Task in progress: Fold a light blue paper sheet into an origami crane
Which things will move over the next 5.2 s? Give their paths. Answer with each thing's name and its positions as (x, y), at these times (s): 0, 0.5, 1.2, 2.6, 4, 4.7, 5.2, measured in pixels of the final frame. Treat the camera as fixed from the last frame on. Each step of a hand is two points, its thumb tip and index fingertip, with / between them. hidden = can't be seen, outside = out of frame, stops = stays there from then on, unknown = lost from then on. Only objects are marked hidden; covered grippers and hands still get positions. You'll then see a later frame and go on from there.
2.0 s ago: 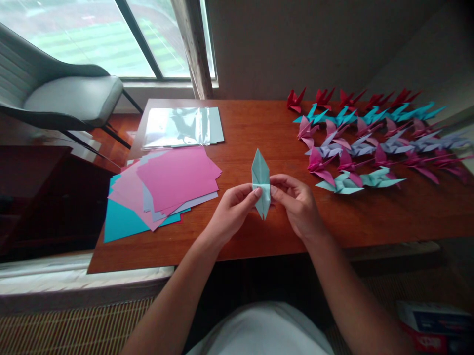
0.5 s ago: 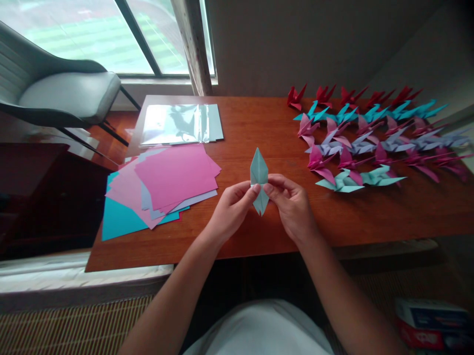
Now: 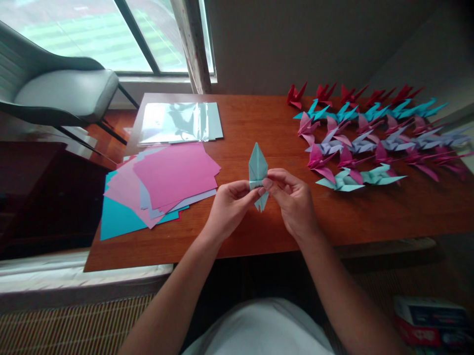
light blue folded origami paper: (258, 177) (257, 178) (260, 177) (260, 180) (273, 180) (277, 173) (276, 180)
left hand: (271, 190)/(268, 193) (272, 190)/(268, 195) (266, 184)/(264, 188) (267, 186)/(263, 192) (279, 199)/(274, 206) (274, 193)/(272, 192) (264, 187)/(265, 201)
right hand: (264, 182)/(265, 179) (263, 182)/(262, 182) (265, 183)/(263, 184) (264, 185)/(262, 186) (263, 181)/(269, 189) (272, 175)/(276, 189) (271, 187)/(266, 172)

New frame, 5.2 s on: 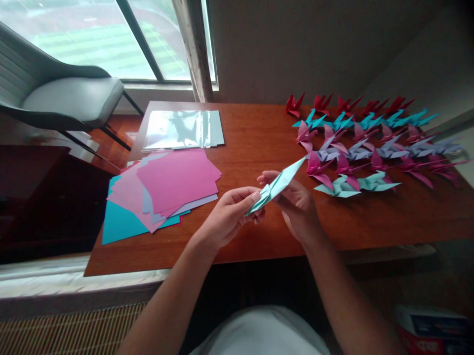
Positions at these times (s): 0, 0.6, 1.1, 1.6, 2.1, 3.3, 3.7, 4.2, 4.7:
light blue folded origami paper: (276, 186) (266, 187) (264, 190) (265, 195) (262, 204) (263, 194) (264, 201) (260, 203) (259, 201)
left hand: (264, 193)/(265, 206) (267, 198)/(275, 202) (267, 196)/(276, 205) (265, 197)/(270, 209) (262, 196)/(267, 205) (265, 191)/(273, 202) (266, 194)/(275, 212) (263, 191)/(273, 212) (262, 189)/(271, 210)
right hand: (270, 193)/(265, 178) (265, 194)/(265, 191) (262, 196)/(254, 187) (260, 196)/(252, 185) (264, 198)/(253, 191) (264, 191)/(263, 186) (263, 194)/(259, 191) stops

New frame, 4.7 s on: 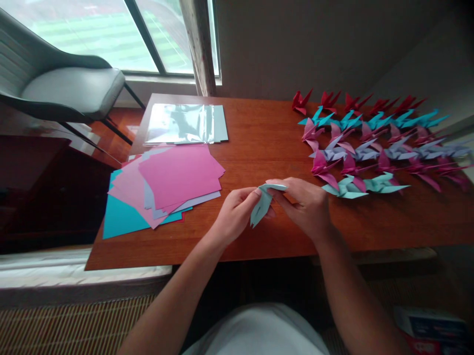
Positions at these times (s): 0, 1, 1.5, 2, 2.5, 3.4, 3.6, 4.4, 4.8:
left hand: (268, 188)/(275, 209) (267, 192)/(272, 201) (274, 191)/(276, 198) (276, 194)/(276, 201) (277, 197)/(277, 201) (268, 193)/(275, 199) (270, 192)/(276, 200) (269, 193)/(272, 202) (269, 196)/(267, 208)
right hand: (270, 193)/(263, 187) (273, 192)/(267, 184) (275, 192)/(268, 189) (275, 189)/(274, 189) (274, 193)/(274, 191) (275, 189)/(274, 192) (276, 189)/(274, 193) (275, 193)/(272, 196) (279, 198)/(268, 191)

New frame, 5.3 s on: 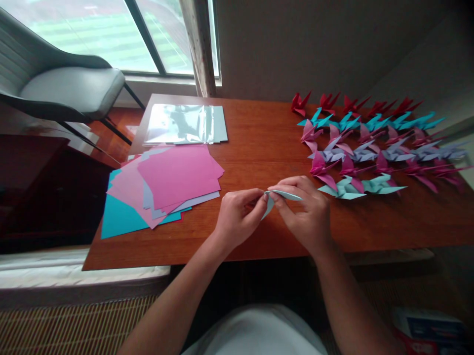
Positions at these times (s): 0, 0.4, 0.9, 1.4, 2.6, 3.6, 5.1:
left hand: (270, 198)/(269, 210) (268, 194)/(268, 208) (267, 194)/(269, 205) (270, 191)/(271, 199) (274, 202)/(276, 204) (270, 193)/(268, 211) (272, 196)/(271, 208)
right hand: (273, 195)/(268, 193) (270, 198)/(262, 193) (274, 199)/(258, 193) (275, 195)/(272, 178) (288, 194)/(282, 195) (275, 196)/(274, 193) (276, 192)/(270, 196)

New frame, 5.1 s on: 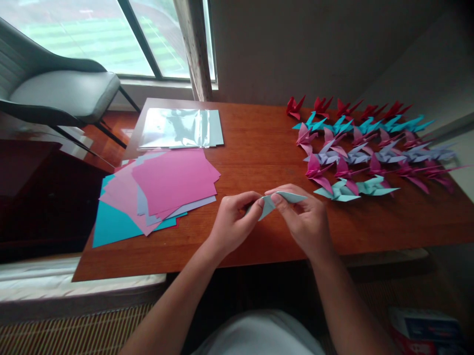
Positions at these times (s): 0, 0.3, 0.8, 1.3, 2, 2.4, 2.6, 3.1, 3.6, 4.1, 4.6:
light blue folded origami paper: (273, 202) (270, 203) (268, 205) (260, 202) (260, 204) (262, 201) (262, 200) (265, 205) (267, 206) (278, 217) (292, 236)
left hand: (268, 200)/(268, 212) (269, 200)/(268, 213) (269, 201)/(267, 213) (263, 196)/(266, 202) (263, 193)/(266, 196) (266, 196)/(268, 193) (260, 192)/(266, 196) (262, 196)/(268, 196) (261, 195)/(270, 195) (271, 206)/(272, 198) (283, 232)/(278, 222)
right hand: (273, 196)/(267, 201) (272, 199)/(265, 200) (269, 200)/(261, 200) (263, 202)/(254, 193) (274, 195)/(268, 189) (270, 196)/(269, 194) (270, 198)/(269, 194) (270, 197)/(270, 194) (271, 195)/(272, 190) (276, 196)/(274, 194) (275, 218)/(266, 216)

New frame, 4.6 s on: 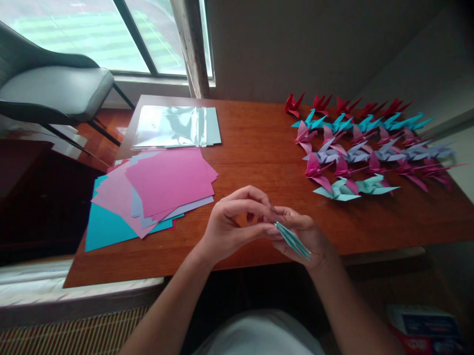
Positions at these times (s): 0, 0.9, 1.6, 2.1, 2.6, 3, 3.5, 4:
light blue folded origami paper: (292, 239) (293, 247) (279, 215) (271, 213) (267, 216) (264, 213) (265, 206) (268, 198)
left hand: (283, 235)/(277, 224) (282, 246)/(277, 236) (273, 209)/(270, 206) (267, 209)/(266, 208) (268, 206)/(264, 209) (263, 203)/(259, 210) (266, 202)/(263, 205) (276, 209)/(274, 207)
right hand: (275, 220)/(265, 217) (274, 228)/(266, 229) (287, 201)/(285, 200) (279, 205)/(277, 208) (272, 205)/(271, 212) (268, 201)/(267, 204) (272, 195)/(270, 200) (275, 193)/(273, 196)

